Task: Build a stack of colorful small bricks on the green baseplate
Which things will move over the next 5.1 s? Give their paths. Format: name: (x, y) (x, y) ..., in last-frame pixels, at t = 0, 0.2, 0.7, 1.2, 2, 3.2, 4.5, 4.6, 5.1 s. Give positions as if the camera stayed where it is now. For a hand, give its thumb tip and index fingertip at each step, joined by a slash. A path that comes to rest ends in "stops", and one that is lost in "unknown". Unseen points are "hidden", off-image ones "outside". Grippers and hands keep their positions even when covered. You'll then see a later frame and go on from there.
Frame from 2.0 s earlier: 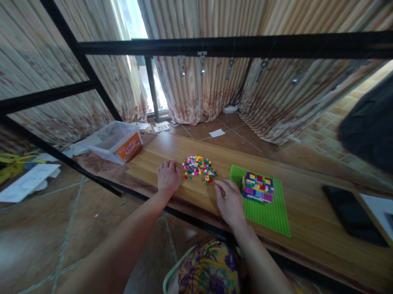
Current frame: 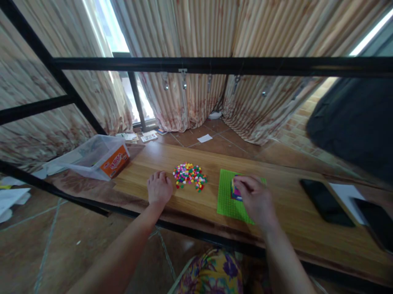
right hand: (237, 183)/(232, 183) (251, 186)/(248, 184) (244, 188)/(240, 180) (250, 186)/(248, 181) (244, 183)/(246, 180) (241, 184)/(236, 183) (204, 193)/(201, 196) stops

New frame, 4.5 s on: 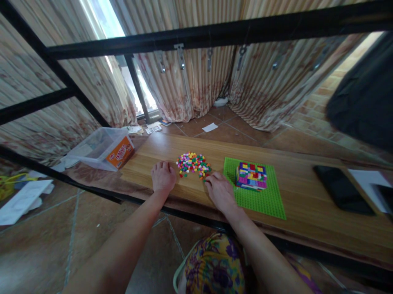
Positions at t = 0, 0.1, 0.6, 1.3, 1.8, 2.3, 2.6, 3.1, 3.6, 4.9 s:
small red brick: hidden hidden hidden hidden hidden hidden (204, 180) (210, 177) (210, 178) (248, 174)
right hand: (207, 182)/(204, 184) (207, 181)/(204, 184) (210, 181)/(205, 181) (210, 181)/(203, 176) (209, 180)/(202, 178) (208, 179)/(203, 175) (206, 180)/(204, 181) (210, 182)/(208, 176) (211, 179)/(209, 178) (249, 173)/(248, 175)

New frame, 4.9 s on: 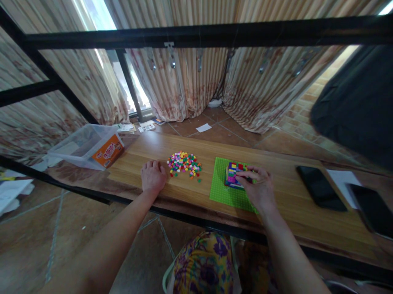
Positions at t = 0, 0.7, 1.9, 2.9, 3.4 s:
small green brick: (199, 180) (199, 180) (199, 180) (221, 176) (234, 174)
right hand: (238, 173)/(237, 175) (239, 172)/(242, 166) (251, 168)/(250, 163) (199, 182)/(196, 184) (234, 175)/(235, 174)

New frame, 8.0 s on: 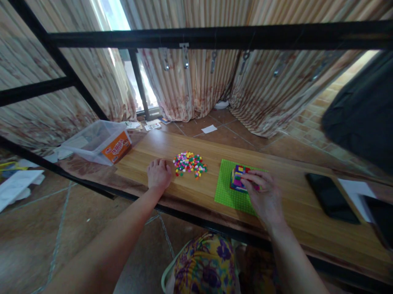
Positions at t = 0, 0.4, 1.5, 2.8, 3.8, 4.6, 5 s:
right hand: (244, 179)/(240, 179) (239, 177)/(236, 179) (240, 184)/(235, 179) (201, 176)/(197, 176) (247, 175)/(243, 177) (240, 177)/(238, 179) (239, 177)/(237, 181)

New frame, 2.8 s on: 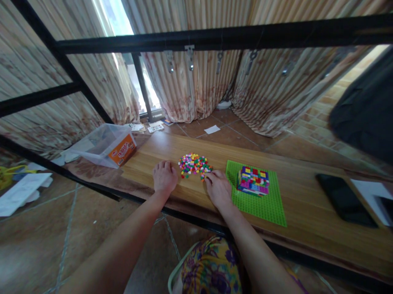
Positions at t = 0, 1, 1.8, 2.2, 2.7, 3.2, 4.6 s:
small orange brick: hidden (202, 181) (202, 181) (202, 181) (202, 181) (202, 181) (237, 181)
right hand: (206, 178)/(202, 177) (254, 177)/(250, 178) (247, 178)/(245, 181) (247, 179)/(245, 183) (261, 176)/(258, 176) (218, 184)/(214, 184) (238, 182)/(233, 181)

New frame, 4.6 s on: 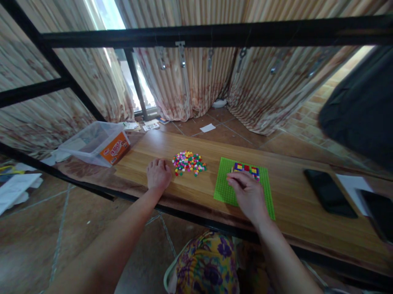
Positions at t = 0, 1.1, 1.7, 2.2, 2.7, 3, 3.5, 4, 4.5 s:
right hand: (230, 178)/(226, 178) (236, 177)/(234, 181) (236, 178)/(233, 181) (237, 178)/(234, 183) (237, 177)/(236, 180) (242, 174)/(241, 176) (238, 173)/(240, 172) stops

